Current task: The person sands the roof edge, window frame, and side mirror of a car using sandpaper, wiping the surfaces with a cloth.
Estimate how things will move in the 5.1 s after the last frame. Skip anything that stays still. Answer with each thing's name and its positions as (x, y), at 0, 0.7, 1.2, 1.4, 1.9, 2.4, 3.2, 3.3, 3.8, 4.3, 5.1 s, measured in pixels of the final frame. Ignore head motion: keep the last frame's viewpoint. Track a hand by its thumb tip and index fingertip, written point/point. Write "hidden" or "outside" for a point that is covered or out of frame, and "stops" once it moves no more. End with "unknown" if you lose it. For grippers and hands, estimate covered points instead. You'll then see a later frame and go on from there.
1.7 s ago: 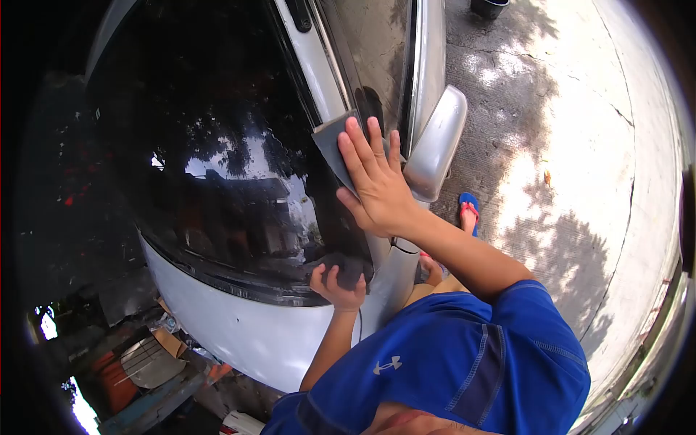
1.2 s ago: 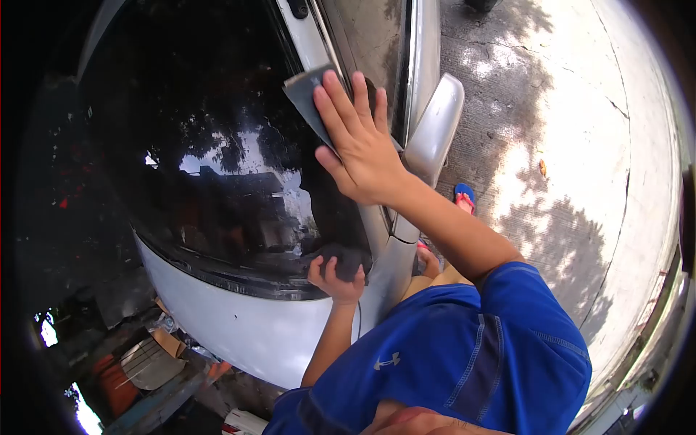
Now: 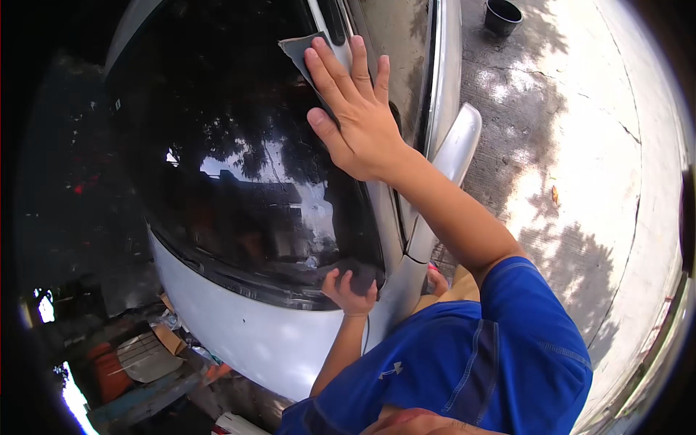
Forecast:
gray sandpaper sheet: (308, 62) (367, 174) (427, 257) (455, 245) (456, 263) (436, 281) (407, 229) (387, 237) (384, 241) (346, 172) (366, 233)
dark gray cloth: (353, 276) (356, 275) (368, 153) (354, 64) (334, 270) (336, 287) stops
left hand: (375, 282)/(348, 272) (372, 277)/(343, 268) (378, 181)/(392, 149) (377, 81)/(362, 51) (365, 288)/(346, 268) (375, 193)/(377, 142) (361, 251)/(375, 226) (324, 250)/(311, 226) (263, 296)/(255, 307) stops
right hand: (312, 116)/(311, 54) (355, 196)/(365, 141) (436, 274)/(417, 239) (460, 262)/(448, 230) (460, 281)/(451, 245) (448, 291)/(424, 259) (407, 252)/(411, 217) (386, 261)/(389, 228) (372, 262)/(382, 224) (346, 221)/(362, 172) (363, 267)/(366, 229)

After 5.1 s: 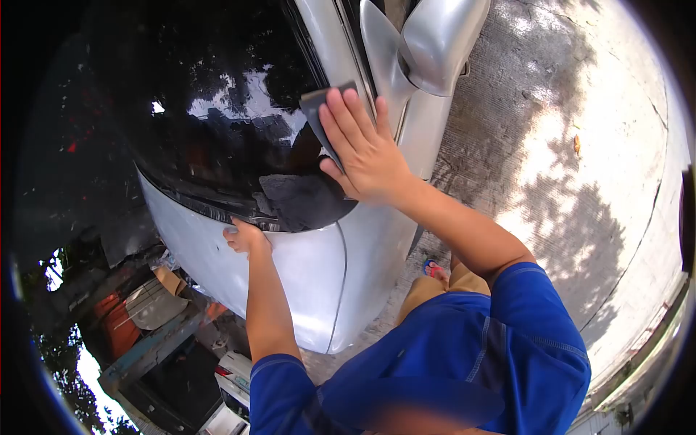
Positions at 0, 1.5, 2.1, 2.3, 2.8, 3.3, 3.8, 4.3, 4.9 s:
gray sandpaper sheet: (323, 116) (333, 116) (344, 132) (281, 6) (335, 124) outside (307, 46) (346, 120) (294, 34)
right hand: (322, 165)/(321, 109) (335, 157)/(333, 104) (325, 152)/(331, 97) (267, 34)/outside (326, 151)/(331, 94) (269, 33)/outside (306, 106)/(309, 39) (340, 164)/(349, 112) (302, 93)/(299, 26)

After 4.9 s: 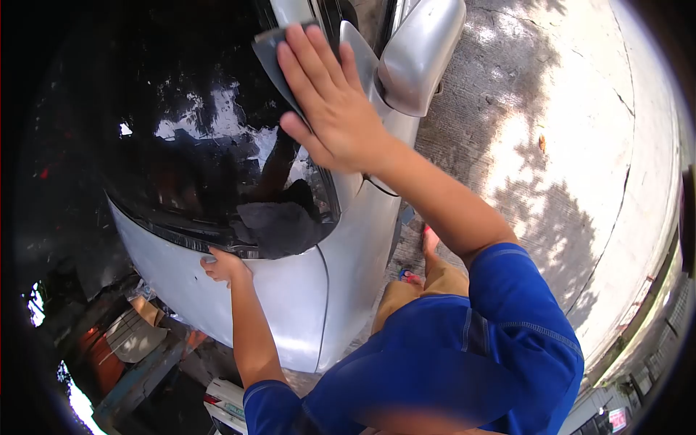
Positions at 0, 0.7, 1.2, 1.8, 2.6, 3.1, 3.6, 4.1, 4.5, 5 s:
gray sandpaper sheet: (276, 58) (466, 244) (457, 250) (383, 196) (369, 172) (338, 80) (345, 197) (328, 87) (361, 204) (355, 204)
left hand: (209, 248)/(203, 260) (228, 118)/(178, 80) (356, 168)/(349, 106) (336, 103)/(349, 42) (318, 126)/(344, 52) (301, 45)/outside (274, 32)/outside (287, 42)/outside (294, 47)/outside (204, 225)/(181, 227)
right hand: (284, 120)/(282, 49) (473, 252)/(462, 226) (455, 255)/(450, 240) (369, 199)/(378, 191) (348, 165)/(363, 164) (318, 69)/(334, 68) (326, 185)/(339, 182) (305, 93)/(332, 93) (342, 195)/(357, 194) (335, 204)/(354, 201)

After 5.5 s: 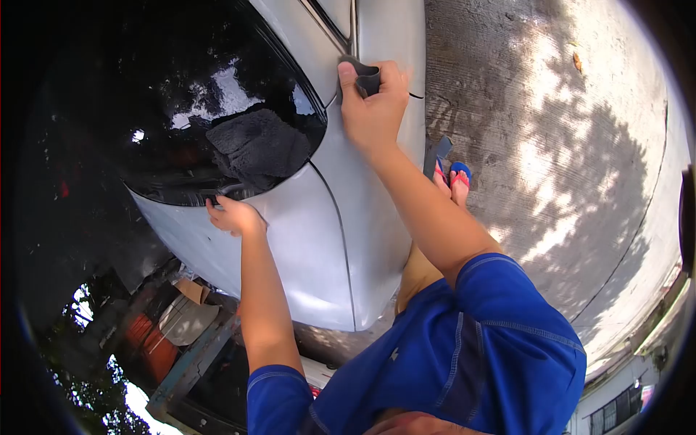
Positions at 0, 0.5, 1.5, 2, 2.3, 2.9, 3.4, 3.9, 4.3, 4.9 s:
gray sandpaper sheet: (361, 77) (349, 101) (350, 100) (361, 61) (360, 50) (355, 62) (275, 49) (294, 60) (329, 86) (297, 67)
right hand: (331, 86)/(352, 95) (329, 87)/(350, 91) (329, 95)/(348, 94) (331, 50)/(351, 51) (335, 48)/(353, 48) (326, 58)/(346, 52) (309, 117)/(290, 66) (312, 123)/(298, 64) (337, 119)/(314, 68) (316, 115)/(296, 57)

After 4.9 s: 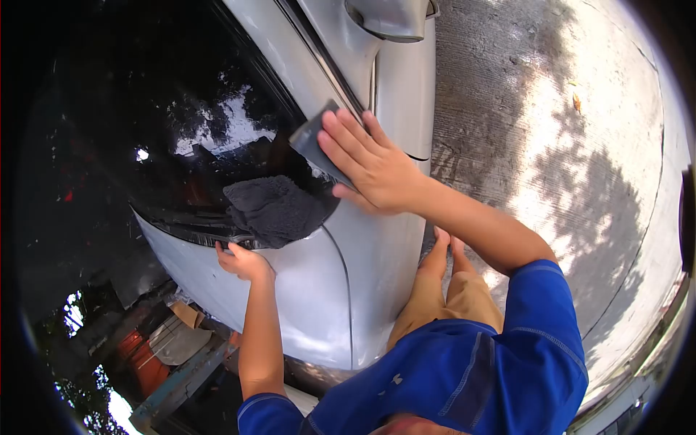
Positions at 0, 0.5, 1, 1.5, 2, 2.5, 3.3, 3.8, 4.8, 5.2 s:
gray sandpaper sheet: (318, 139) (216, 15) (328, 174) (473, 218) (499, 230) (465, 245) (568, 154) (498, 27) outside outside
dark gray cloth: (274, 209) (274, 209) (274, 209) (274, 209) (274, 209) (274, 209) (288, 200) outside hidden hidden
left hand: (227, 241)/(218, 240) (227, 245)/(217, 243) (213, 237)/(196, 242) (365, 193)/(367, 131) (296, 68)/(306, 11) outside (294, 193)/(264, 187) outside unknown
right hand: (334, 187)/(318, 130) (319, 180)/(312, 123) (352, 219)/(332, 173) (483, 242)/(459, 196) (515, 230)/(495, 204) (480, 249)/(460, 219) (578, 154)/(562, 132) (519, 39)/(491, 16) outside outside

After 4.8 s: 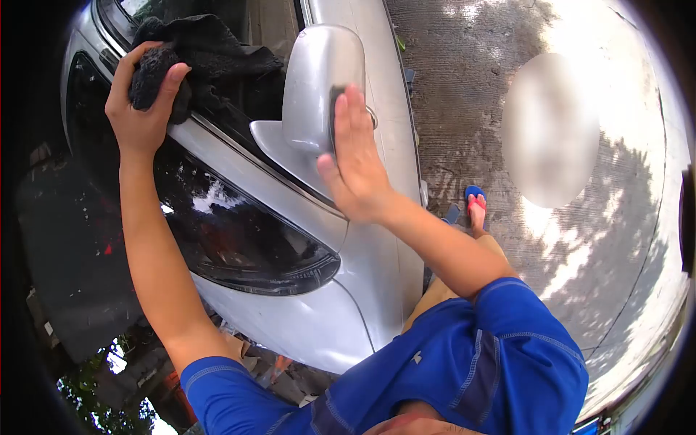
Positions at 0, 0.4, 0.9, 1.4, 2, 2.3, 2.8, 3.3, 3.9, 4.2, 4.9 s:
gray sandpaper sheet: (336, 112) (339, 26) (324, 31) (306, 37) (295, 60) (342, 27) (338, 14) (349, 30) (327, 22) (307, 32) (322, 18)
dark gray cloth: (187, 63) (189, 60) (188, 60) (180, 69) (181, 70) (185, 59) (183, 69) (184, 75) (182, 100) (182, 103) (182, 113)
left hand: (179, 63)/(160, 47) (157, 63)/(143, 52) (160, 65)/(144, 50) (157, 66)/(144, 50) (158, 67)/(145, 51) (158, 64)/(142, 49) (156, 74)/(133, 57) (163, 78)/(134, 63) (172, 97)/(133, 79) (177, 97)/(136, 78) (171, 108)/(130, 85)
right hand: (324, 147)/(342, 90) (328, 61)/(347, 20) (322, 109)/(301, 72) (331, 85)/(295, 64) (324, 102)/(288, 84) (348, 51)/(340, 21) (344, 51)/(331, 20) (354, 42)/(334, 22) (340, 41)/(311, 24) (335, 55)/(299, 40) (346, 37)/(314, 23)

